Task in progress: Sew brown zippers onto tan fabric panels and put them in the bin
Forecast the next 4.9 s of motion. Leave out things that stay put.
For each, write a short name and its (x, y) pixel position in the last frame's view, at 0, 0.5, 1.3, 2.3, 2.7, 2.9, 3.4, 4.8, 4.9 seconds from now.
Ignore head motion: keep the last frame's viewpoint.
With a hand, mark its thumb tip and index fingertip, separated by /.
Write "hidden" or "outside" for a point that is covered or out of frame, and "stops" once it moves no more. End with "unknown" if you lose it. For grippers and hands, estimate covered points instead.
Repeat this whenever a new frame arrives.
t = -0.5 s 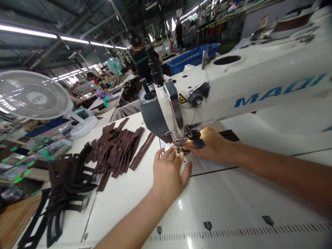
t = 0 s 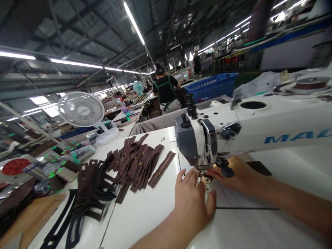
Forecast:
tan fabric panel with brown zipper: (255, 167) (236, 171) (259, 200) (265, 206) (271, 182) (280, 188) (262, 201) (249, 176) (248, 176)
small metal thread snips: hidden hidden (221, 203) outside (238, 239) (236, 232) (233, 220) (212, 179) (211, 177)
left hand: (214, 193)/(211, 184) (204, 190)/(208, 187) (200, 192)/(208, 186) (215, 246)/(224, 231) (215, 199)/(208, 192) (211, 196)/(209, 197) (219, 232)/(217, 216) (210, 199)/(207, 187) (208, 200)/(208, 192)
right hand: (210, 169)/(212, 176) (232, 177)/(229, 178) (231, 202)/(205, 184) (245, 240)/(227, 232) (222, 187)/(227, 195) (229, 202)/(219, 199) (235, 218)/(213, 198) (207, 164)/(204, 169) (212, 176)/(205, 176)

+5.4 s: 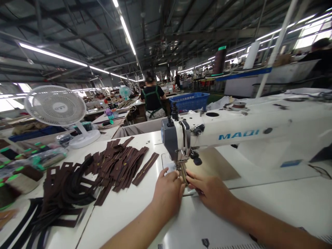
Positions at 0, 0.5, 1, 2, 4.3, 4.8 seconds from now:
tan fabric panel with brown zipper: (209, 165) (206, 163) (207, 160) (206, 158) (209, 193) (207, 190)
small metal thread snips: (194, 191) (191, 187) (189, 180) (190, 175) hidden hidden
left hand: (182, 183)/(186, 183) (180, 183)/(185, 188) (179, 177)/(181, 179) (176, 175)/(181, 178) (185, 182)/(185, 176) (185, 181)/(184, 178)
right hand: (195, 184)/(183, 179) (194, 182)/(184, 181) (190, 174)/(182, 174) (191, 173)/(182, 169) unknown

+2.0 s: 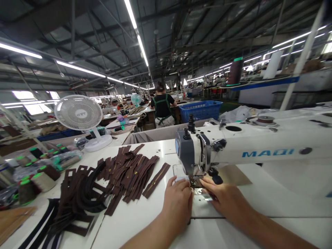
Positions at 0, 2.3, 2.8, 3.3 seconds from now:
tan fabric panel with brown zipper: (226, 176) (232, 219) (229, 215) (236, 229)
left hand: (191, 191)/(196, 195) (202, 201)/(201, 194) stops

